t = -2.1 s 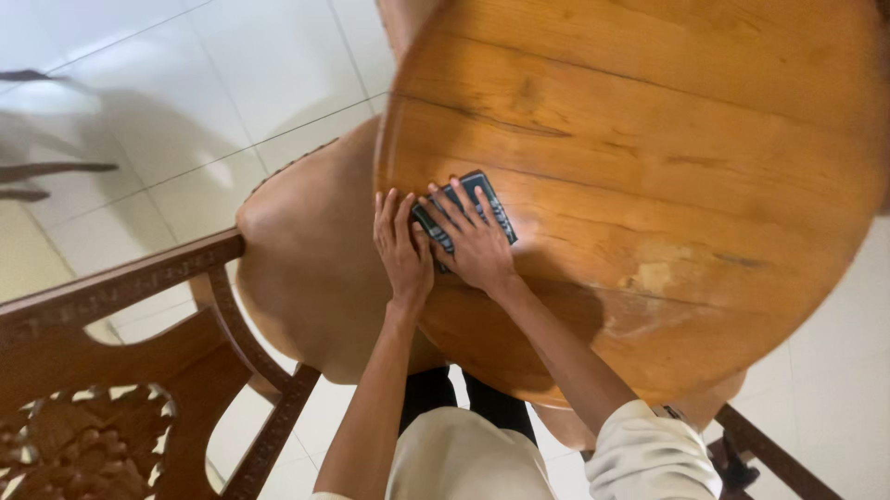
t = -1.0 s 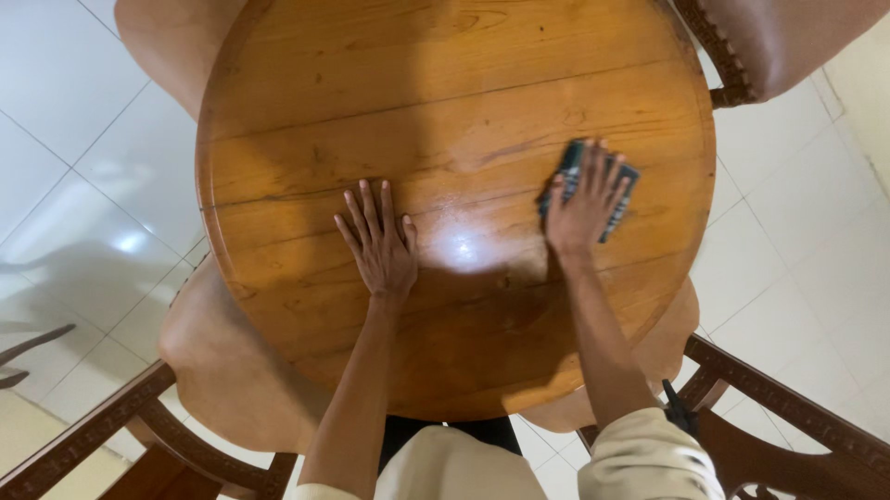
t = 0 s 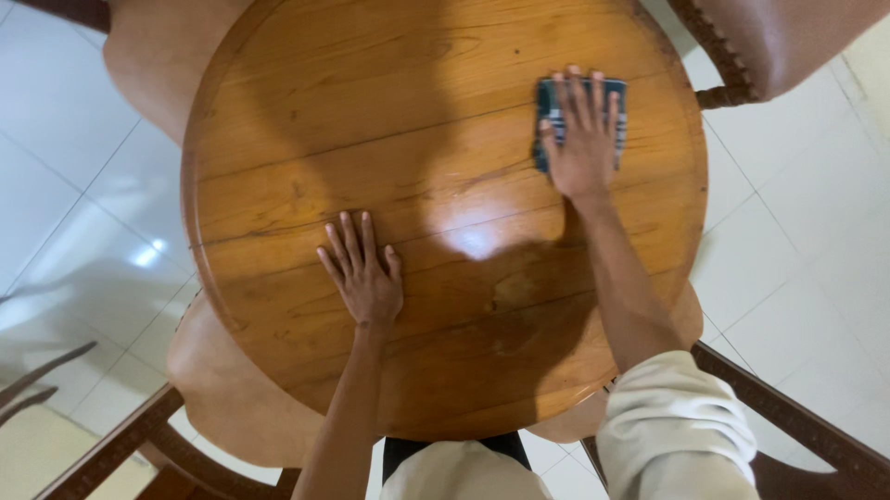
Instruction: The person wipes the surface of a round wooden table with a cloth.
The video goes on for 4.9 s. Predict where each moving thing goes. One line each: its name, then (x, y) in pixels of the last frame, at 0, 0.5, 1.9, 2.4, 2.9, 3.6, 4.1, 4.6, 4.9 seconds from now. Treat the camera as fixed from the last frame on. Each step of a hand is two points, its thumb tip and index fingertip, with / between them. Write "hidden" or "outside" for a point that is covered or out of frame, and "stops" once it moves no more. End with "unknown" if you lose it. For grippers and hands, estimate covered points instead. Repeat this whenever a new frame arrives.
folded dark green plaid cloth: (580, 125) (667, 170) (595, 197) (599, 169) (496, 280) (549, 275) (582, 309) (668, 246) (622, 211)
left hand: (387, 248)/(363, 214) (389, 244)/(362, 212) (398, 244)/(373, 212) (450, 256)/(447, 220) stops
right hand: (538, 120)/(557, 74) (656, 140)/(691, 121) (564, 193)/(580, 152) (570, 159)/(593, 120) (464, 286)/(469, 247) (516, 260)/(547, 230) (553, 296)/(582, 265) (656, 222)/(687, 200) (595, 190)/(632, 161)

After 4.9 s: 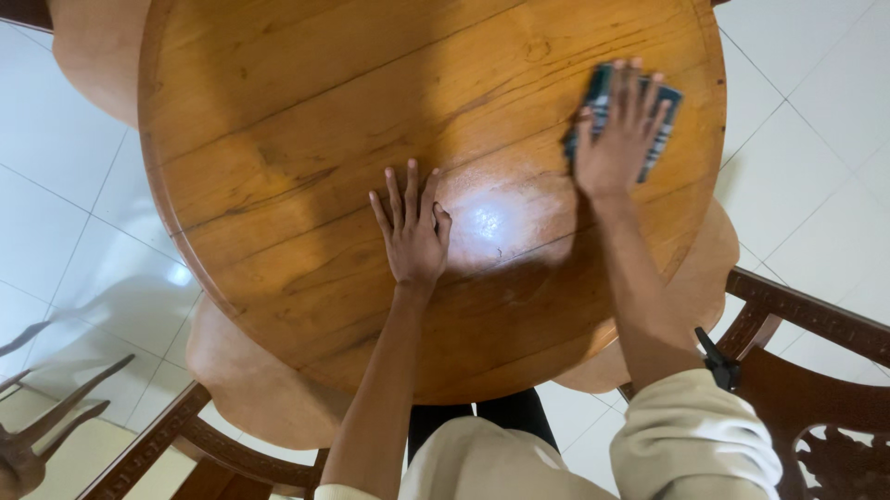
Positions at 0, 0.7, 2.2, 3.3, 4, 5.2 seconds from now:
folded dark green plaid cloth: (624, 122) (523, 232) (482, 202) (458, 119) outside outside
left hand: (437, 205)/(432, 167) (436, 207)/(434, 171) (428, 204)/(418, 163) (374, 112)/(347, 71) (389, 107)/(362, 63) (391, 102)/(363, 56)
right hand: (589, 103)/(630, 62) (488, 236)/(498, 192) (444, 221)/(442, 173) (425, 141)/(413, 91) outside outside

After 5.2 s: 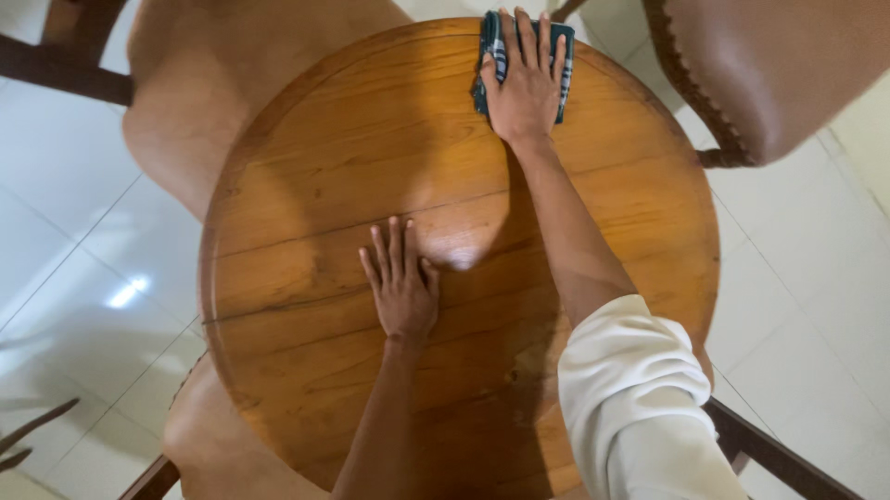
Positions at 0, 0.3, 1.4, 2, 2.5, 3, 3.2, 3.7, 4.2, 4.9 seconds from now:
folded dark green plaid cloth: (524, 68) (598, 97) (629, 143) (671, 194) (614, 105) (509, 127) (483, 186) (619, 215) (693, 284) (531, 301)
left hand: (422, 258)/(405, 220) (425, 260)/(410, 223) (428, 261)/(411, 223) (428, 260)/(409, 222) (430, 263)/(413, 224) (430, 262)/(412, 223) (429, 262)/(412, 224) (428, 267)/(413, 228) (425, 273)/(409, 236) (380, 340)/(387, 314)
right hand: (487, 55)/(504, 12) (568, 77)/(595, 39) (599, 116)/(638, 85) (651, 170)/(687, 142) (581, 76)/(614, 45) (461, 129)/(479, 77) (438, 198)/(447, 147) (579, 208)/(601, 167) (677, 258)/(712, 237) (495, 294)/(519, 255)

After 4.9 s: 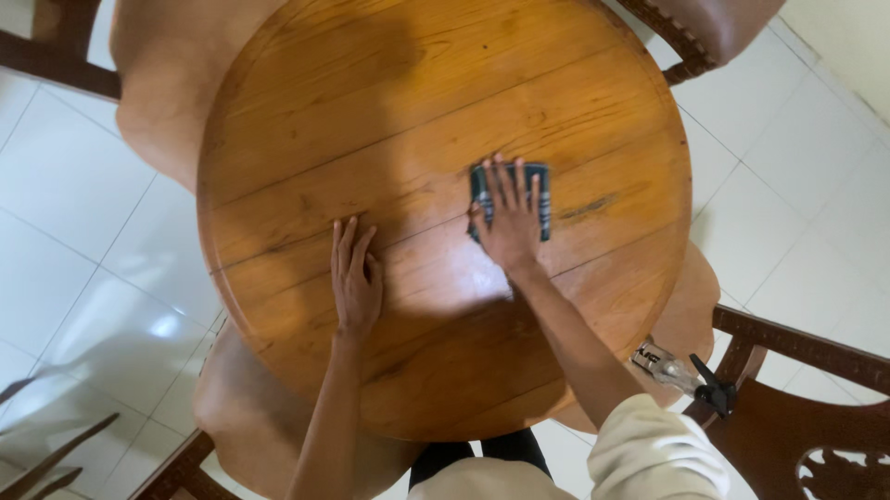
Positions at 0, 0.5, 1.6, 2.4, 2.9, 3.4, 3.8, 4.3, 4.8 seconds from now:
folded dark green plaid cloth: (509, 201) (360, 298) (357, 183) (329, 225) (370, 234) (273, 268) (242, 240) (244, 106) (277, 216)
left hand: (367, 256)/(371, 228) (277, 295)/(248, 270) (274, 303)/(244, 278) (257, 312)/(227, 295) (253, 314)/(225, 292) (248, 309)/(224, 293) (251, 297)/(228, 284) (244, 273)/(212, 253) (243, 274)/(208, 250)
right hand: (473, 198)/(492, 159) (329, 322)/(323, 279) (315, 183)/(333, 138) (294, 243)/(297, 198) (339, 239)/(346, 195) (253, 302)/(226, 269) (231, 275)/(194, 247) (211, 128)/(196, 85) (254, 242)/(241, 200)

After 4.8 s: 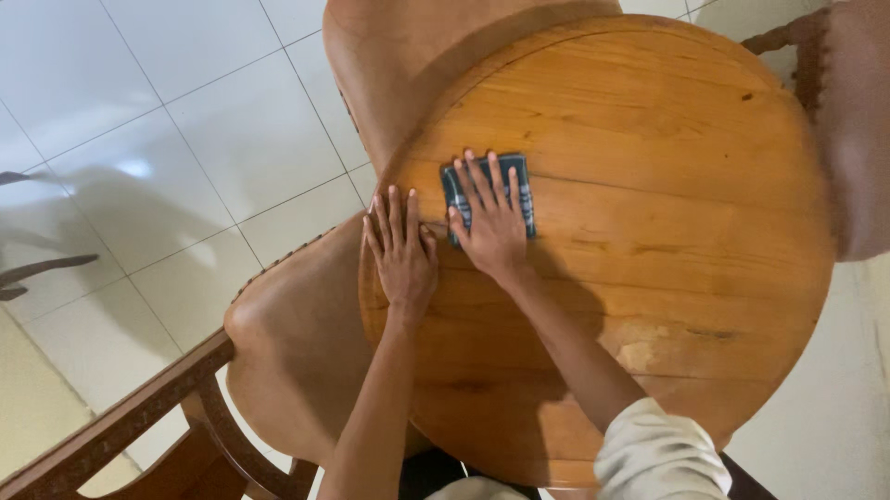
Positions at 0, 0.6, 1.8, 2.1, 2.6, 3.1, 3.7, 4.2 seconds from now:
folded dark green plaid cloth: (488, 199) (522, 229) (495, 232) (514, 146) (557, 100) (597, 190) (662, 167) (500, 165)
right hand: (452, 209)/(462, 164) (490, 239)/(496, 199) (461, 246)/(462, 204) (479, 156)/(482, 109) (523, 87)/(549, 47) (564, 189)/(580, 150) (635, 154)/(665, 124) (463, 170)/(475, 126)

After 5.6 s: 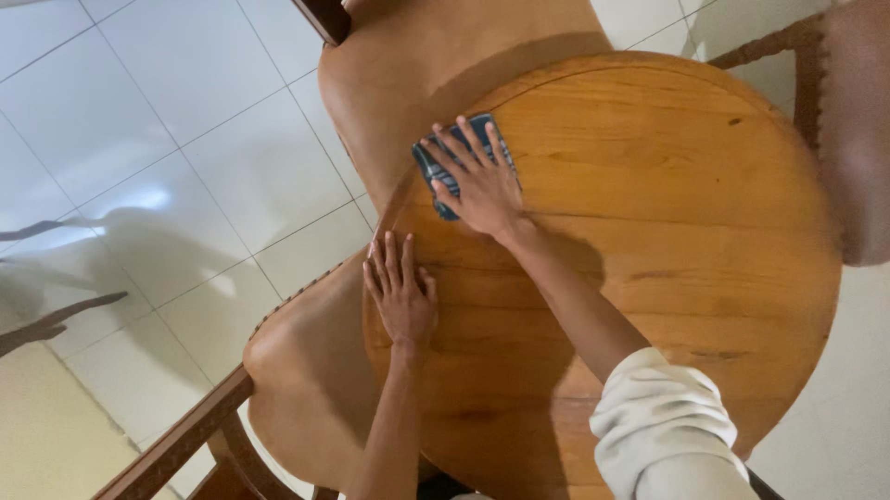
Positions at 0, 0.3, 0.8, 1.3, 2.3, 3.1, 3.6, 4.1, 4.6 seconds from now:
folded dark green plaid cloth: (464, 165) (572, 112) (718, 125) (579, 126) (398, 248) (366, 426) (471, 344) (397, 288) (371, 405)
left hand: (420, 270)/(406, 235) (422, 270)/(408, 235) (429, 269)/(413, 235) (422, 264)/(407, 230) (351, 281)/(349, 257) (308, 403)/(326, 376) (327, 408)/(318, 381) (330, 407)/(322, 381) (319, 409)/(335, 375)
right hand: (436, 186)/(428, 144) (531, 112)/(541, 68) (695, 108)/(731, 82) (545, 118)/(570, 78) (370, 267)/(359, 227) (340, 448)/(326, 413) (444, 343)/(461, 307) (360, 287)/(377, 245) (344, 414)/(339, 374)

